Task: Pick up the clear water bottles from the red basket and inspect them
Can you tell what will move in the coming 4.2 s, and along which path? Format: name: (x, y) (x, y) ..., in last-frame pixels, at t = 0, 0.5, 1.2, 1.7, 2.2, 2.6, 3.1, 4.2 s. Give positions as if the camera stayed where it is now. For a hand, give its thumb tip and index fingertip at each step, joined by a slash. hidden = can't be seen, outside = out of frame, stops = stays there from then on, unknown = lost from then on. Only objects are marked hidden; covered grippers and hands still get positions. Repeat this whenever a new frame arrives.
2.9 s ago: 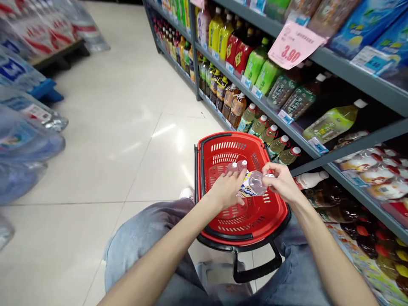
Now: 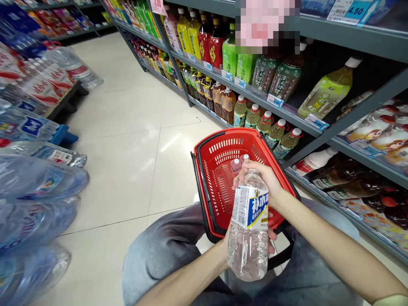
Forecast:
clear water bottle with blue and yellow label: (249, 223) (249, 230) (252, 224) (255, 208) (256, 195) (257, 190) (277, 198) (262, 211)
left hand: (257, 213)/(271, 234) (256, 228)/(256, 246) (260, 222)/(280, 243) (243, 199)/(263, 200) (259, 209)/(244, 176) (264, 209)/(249, 180) (275, 227)/(262, 199) (274, 238)/(266, 220)
right hand: (243, 164)/(247, 173) (239, 171)/(244, 179) (246, 166)/(249, 173) (243, 170)/(242, 163) (245, 169)/(246, 165) (254, 166)/(251, 165) (295, 167)/(281, 166) (255, 181)/(252, 185)

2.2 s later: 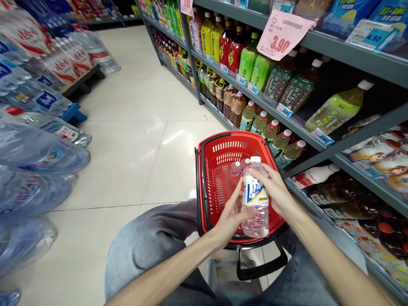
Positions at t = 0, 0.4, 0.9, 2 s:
clear water bottle with blue and yellow label: (255, 197) (257, 193) (277, 202) (258, 215)
left hand: (257, 211)/(245, 178) (261, 213)/(251, 181) (270, 232)/(262, 201) (267, 243)/(261, 225)
right hand: (249, 170)/(249, 167) (258, 168)/(255, 167) (299, 174)/(284, 171) (255, 184)/(252, 188)

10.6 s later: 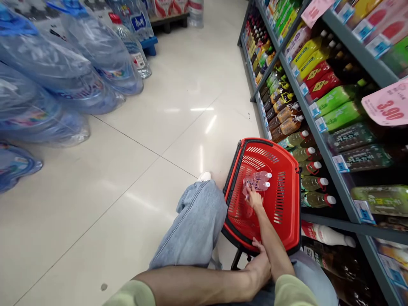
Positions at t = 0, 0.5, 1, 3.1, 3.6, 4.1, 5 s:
clear water bottle with blue and green label: (250, 189) (241, 204) (261, 210) (279, 205) (284, 205) stops
right hand: (248, 197)/(246, 189) (243, 214)/(239, 205) (269, 221)/(271, 215) (295, 212)/(288, 209) unknown

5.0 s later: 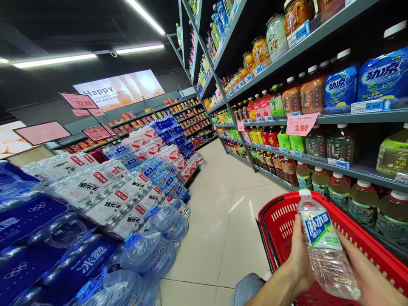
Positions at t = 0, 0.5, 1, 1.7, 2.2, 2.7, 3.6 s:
clear water bottle with blue and green label: (324, 245) (324, 245) (323, 244) (317, 235) (325, 240) (355, 226) (365, 233)
left hand: (290, 218)/(346, 239) (290, 218)/(344, 240) (291, 218)/(341, 239) (298, 212)/(318, 215) (315, 217)/(331, 223) (384, 257)/(340, 205) (337, 227)/(372, 252)

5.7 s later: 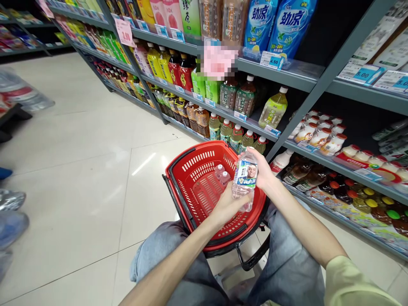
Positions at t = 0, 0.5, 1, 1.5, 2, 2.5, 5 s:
clear water bottle with blue and green label: (245, 179) (244, 177) (243, 175) (252, 186) (247, 182) (239, 180) (252, 166)
left hand: (253, 193)/(244, 184) (254, 206)/(240, 180) unknown
right hand: (246, 148)/(243, 154) (245, 147)/(245, 153) (245, 147)/(242, 152) (256, 145)/(243, 151) (250, 145)/(245, 152) (244, 147)/(239, 150) (257, 145)/(248, 149)

